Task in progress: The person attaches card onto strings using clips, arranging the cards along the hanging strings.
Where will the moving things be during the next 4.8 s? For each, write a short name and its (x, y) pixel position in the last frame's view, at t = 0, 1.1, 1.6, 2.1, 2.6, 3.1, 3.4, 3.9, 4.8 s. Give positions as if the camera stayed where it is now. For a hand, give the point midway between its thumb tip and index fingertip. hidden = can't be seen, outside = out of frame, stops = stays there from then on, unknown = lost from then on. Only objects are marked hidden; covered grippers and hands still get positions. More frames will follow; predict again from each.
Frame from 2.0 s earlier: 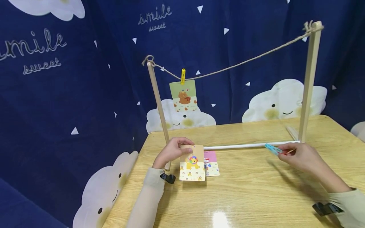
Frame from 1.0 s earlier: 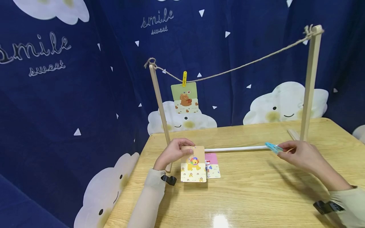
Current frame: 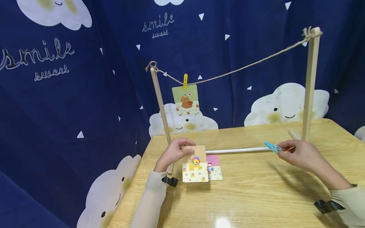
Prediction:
orange lion card: (195, 164) (196, 161) (198, 159) (200, 157) (200, 155) (200, 153) (201, 151) (202, 149) (204, 142)
blue clothespin: (273, 148) (271, 145) (270, 143) (270, 139) (267, 132) (263, 126) (262, 120) (262, 113) (259, 98)
left hand: (196, 148) (197, 145) (199, 143) (200, 141) (201, 140) (200, 138) (201, 136) (202, 134) (203, 128)
right hand: (279, 150) (276, 147) (275, 145) (275, 141) (273, 134) (270, 128) (269, 123) (268, 115) (268, 100)

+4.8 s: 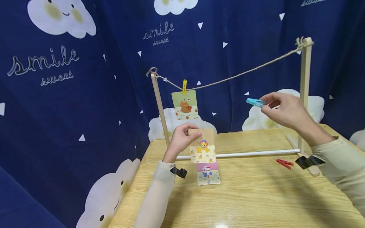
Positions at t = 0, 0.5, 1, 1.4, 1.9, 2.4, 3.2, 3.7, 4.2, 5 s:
orange lion card: (202, 146) (204, 142) (204, 140) (205, 138) (208, 133) (213, 128) (214, 118) (213, 112) (213, 111) (214, 108)
blue clothespin: (255, 103) (253, 93) (248, 84) (245, 76) (240, 71) (232, 68) (222, 67) (218, 73) (215, 78) (215, 83)
left hand: (202, 132) (203, 129) (203, 127) (204, 125) (207, 120) (211, 116) (211, 109) (212, 104) (210, 103) (210, 100)
right hand: (263, 104) (261, 95) (256, 84) (252, 75) (246, 66) (237, 62) (226, 60) (222, 65) (220, 72) (219, 78)

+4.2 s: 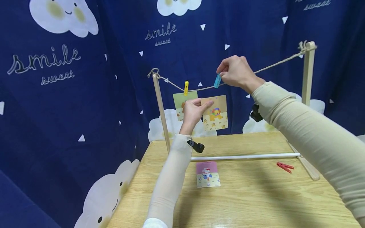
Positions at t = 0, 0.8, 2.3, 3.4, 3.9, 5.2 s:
orange lion card: (215, 113) (215, 110) (217, 108) (219, 107) (221, 105) (221, 105)
left hand: (212, 104) (212, 102) (214, 100) (207, 104) (206, 110) (208, 146)
right hand: (222, 74) (221, 79) (220, 80) (219, 81) (222, 73) (258, 114)

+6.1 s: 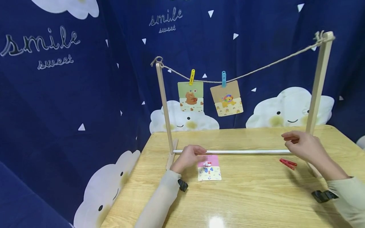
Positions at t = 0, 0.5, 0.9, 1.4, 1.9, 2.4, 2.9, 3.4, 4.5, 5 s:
left hand: (208, 155) (209, 161) (209, 161) (209, 161) (209, 162) (209, 163) stops
right hand: (284, 139) (291, 150) (290, 157) (289, 158) (290, 162) stops

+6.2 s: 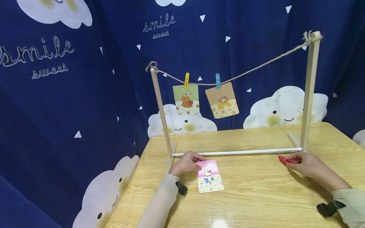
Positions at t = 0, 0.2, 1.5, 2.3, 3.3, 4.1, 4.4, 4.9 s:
pink Hello Kitty card: (209, 176) (209, 176) (212, 173) (213, 171) (214, 168) (215, 164) (215, 162) (214, 160)
left hand: (205, 165) (205, 165) (207, 161) (208, 158) (209, 155) (208, 152) (208, 150) (207, 148)

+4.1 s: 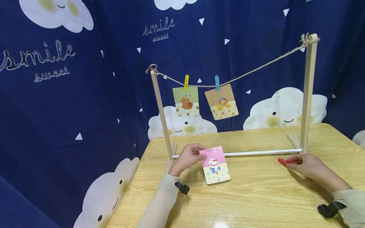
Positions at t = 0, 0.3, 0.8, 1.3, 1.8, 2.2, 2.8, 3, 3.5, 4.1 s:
pink Hello Kitty card: (215, 165) (215, 163) (214, 161) (213, 159) stops
red clothespin: (287, 163) (287, 163) (287, 163) (287, 163) (285, 159) (285, 155) (285, 148) (284, 146) (282, 143) (280, 138)
left hand: (208, 154) (208, 152) (207, 150) (206, 148) stops
right hand: (288, 163) (288, 163) (288, 163) (288, 163) (287, 159) (289, 155) (288, 149) (288, 148) (288, 144) (286, 140)

